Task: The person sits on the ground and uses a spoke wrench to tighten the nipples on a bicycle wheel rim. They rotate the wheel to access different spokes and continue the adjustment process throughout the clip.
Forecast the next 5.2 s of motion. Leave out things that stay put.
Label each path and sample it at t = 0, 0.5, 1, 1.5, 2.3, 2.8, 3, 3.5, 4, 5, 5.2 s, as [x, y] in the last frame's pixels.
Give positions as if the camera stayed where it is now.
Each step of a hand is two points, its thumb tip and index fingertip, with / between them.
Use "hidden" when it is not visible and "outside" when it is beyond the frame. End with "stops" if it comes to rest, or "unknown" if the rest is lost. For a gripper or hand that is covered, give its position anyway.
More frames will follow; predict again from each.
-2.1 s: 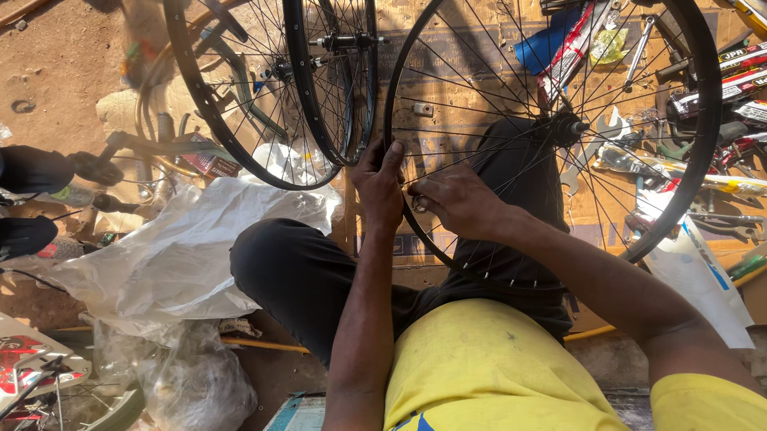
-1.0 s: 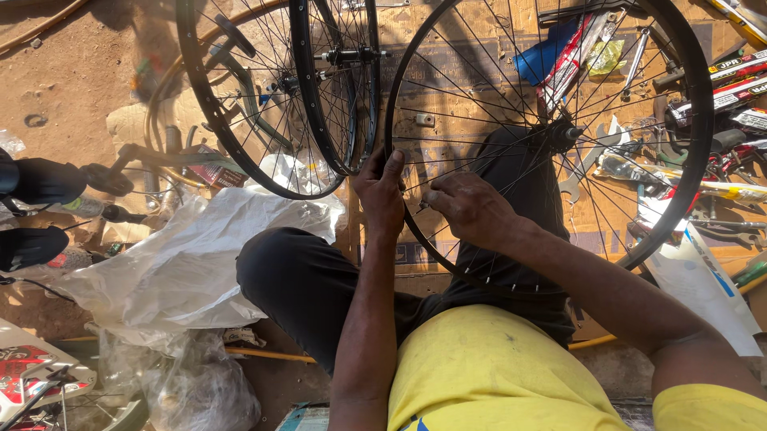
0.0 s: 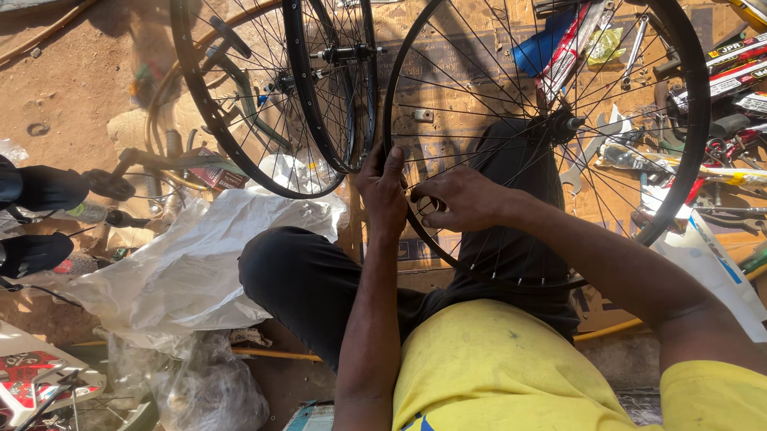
small metal spoke wrench: [425, 205] [430, 189] [423, 208] [415, 200] [412, 194] [426, 182] [423, 170] [409, 173] [422, 177] [433, 174] [437, 160]
left hand: [398, 149]/[403, 145] [394, 147]/[395, 141] [399, 149]/[398, 141] [389, 144]/[395, 139] [378, 144]/[394, 149] [375, 141]/[397, 154] [390, 142]/[397, 136] [390, 144]/[397, 137] [390, 145]/[398, 137] [392, 140]/[398, 135] [379, 135]/[397, 141]
right hand: [429, 221]/[422, 198] [424, 214]/[433, 198] [430, 222]/[415, 199] [427, 212]/[438, 217] [421, 199]/[419, 197] [426, 192]/[432, 180] [430, 178]/[427, 168] [413, 179]/[420, 184] [429, 182]/[424, 169] [432, 182]/[441, 169] [439, 178]/[442, 167]

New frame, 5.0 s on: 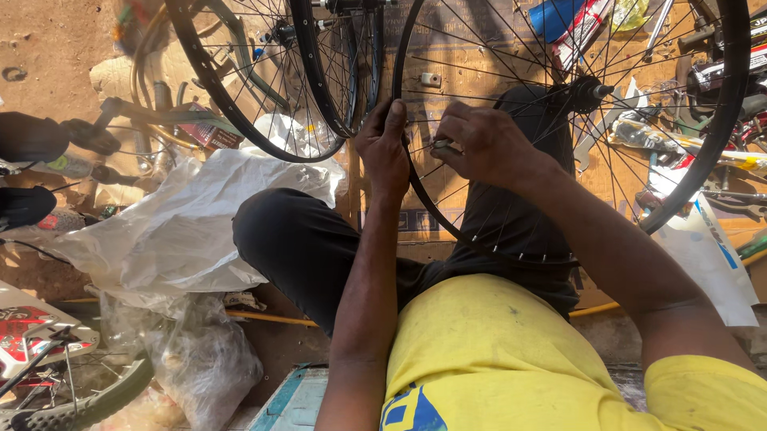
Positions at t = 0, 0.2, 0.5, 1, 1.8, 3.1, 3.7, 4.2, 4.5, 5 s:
small metal spoke wrench: [440, 146] [447, 131] [445, 175] [432, 186] [423, 173] [431, 193] [437, 194] [427, 191] [428, 188] [430, 183]
left hand: [397, 107]/[404, 101] [384, 101]/[402, 108] [389, 109]/[408, 128] [391, 112]/[408, 118] [388, 114]/[403, 112] stops
right hand: [438, 155]/[449, 141] [447, 151]/[452, 139] [459, 183]/[451, 175] [433, 201]/[429, 181] [431, 180]/[437, 183] [436, 211]/[431, 185] [450, 196]/[438, 180] [435, 203]/[431, 179] [419, 198]/[429, 198] [444, 184]/[430, 170]

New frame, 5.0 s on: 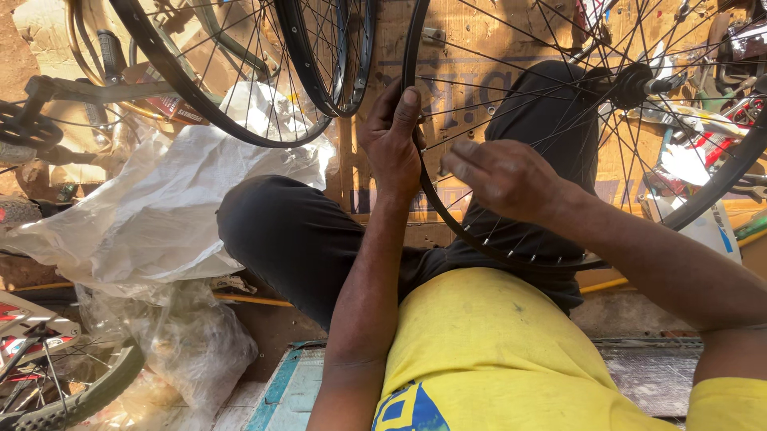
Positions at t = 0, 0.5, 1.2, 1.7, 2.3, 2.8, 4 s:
small metal spoke wrench: [445, 170] [444, 138] [426, 148] [435, 134] [447, 114] [429, 166] [430, 162]
left hand: [411, 95]/[411, 78] [409, 95]/[409, 82] [408, 98]/[407, 83] [410, 98]/[412, 85] [403, 95]/[422, 104] [401, 94]/[422, 109] [400, 94]/[416, 103]
right hand: [461, 171]/[446, 155] [451, 143]/[449, 127] [434, 158]/[434, 131] [425, 137]/[433, 139] [460, 125]/[469, 114] [437, 170]/[438, 153] [436, 159]/[444, 162]

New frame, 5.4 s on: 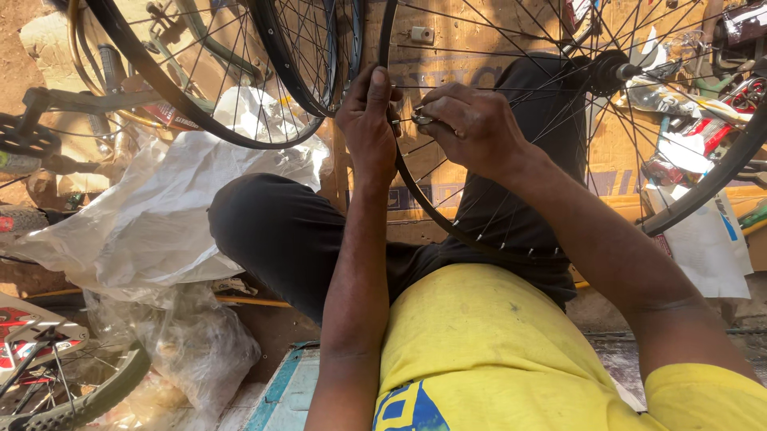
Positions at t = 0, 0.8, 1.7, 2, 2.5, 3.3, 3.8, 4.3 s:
small metal spoke wrench: [422, 117] [416, 156] [411, 165] [410, 160] [409, 159] [415, 84] [422, 137] [409, 155]
left hand: [378, 76]/[390, 70] [382, 86]/[388, 77] [376, 88]/[383, 82] [380, 89]/[387, 81] [378, 88]/[385, 81] [384, 94]/[388, 76] [370, 90]/[390, 91] [374, 91]/[391, 92]
right hand: [424, 124]/[427, 112] [417, 165]/[413, 142] [426, 169]/[422, 152] [420, 180]/[417, 151] [415, 166]/[425, 156] [434, 95]/[416, 79] [431, 143]/[430, 136] [412, 157]/[409, 144]

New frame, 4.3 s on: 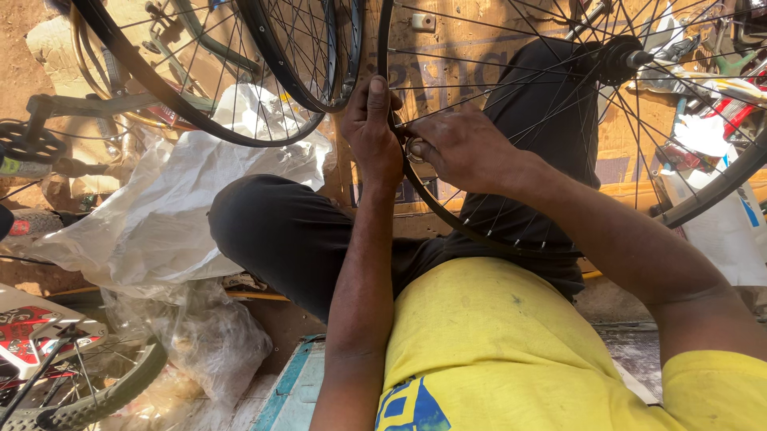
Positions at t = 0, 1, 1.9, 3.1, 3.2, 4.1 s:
black spoked bicycle wheel: [609, 61] [608, 61] [609, 51] [430, 78] [423, 71] [457, 66]
small metal spoke wrench: [413, 148] [437, 177] [480, 99] [484, 80] hidden hidden
left hand: [375, 84]/[393, 84] [399, 86]/[392, 64] [400, 80]/[394, 70] [469, 119]/[419, 34] [460, 110]/[419, 48] [449, 80]/[421, 78]
right hand: [416, 151]/[413, 138] [456, 180]/[441, 167] [490, 110]/[499, 99] [504, 40]/[497, 44] [545, 21]/[547, 13] [466, 74]/[463, 69]

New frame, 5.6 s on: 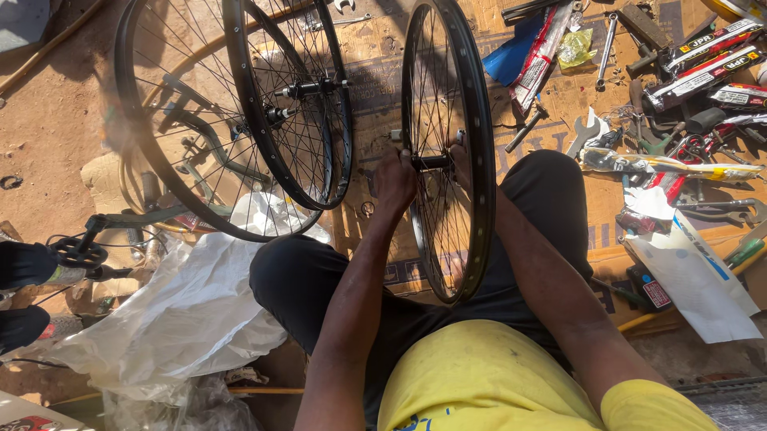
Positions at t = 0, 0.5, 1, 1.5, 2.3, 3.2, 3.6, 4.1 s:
black spoked bicycle wheel: [443, 156] [451, 152] [451, 153] [452, 152] [373, 142] [327, 113] [285, 108] [296, 117]
small metal spoke wrench: hidden hidden hidden hidden [418, 130] [417, 118] [431, 106] [498, 115]
left hand: [403, 150]/[402, 161] [406, 147]/[405, 154] [406, 147]/[403, 156] [407, 147]/[407, 157] [386, 173]/[360, 138] [306, 139]/[277, 116] [271, 144]/[238, 125] [479, 118]/[471, 101]
right hand: [465, 137]/[470, 146] [454, 146]/[452, 150] [456, 144]/[455, 155] [453, 144]/[452, 152] [409, 132]/[409, 145] [404, 126]/[410, 129] [422, 114]/[420, 118] [505, 126]/[490, 120]

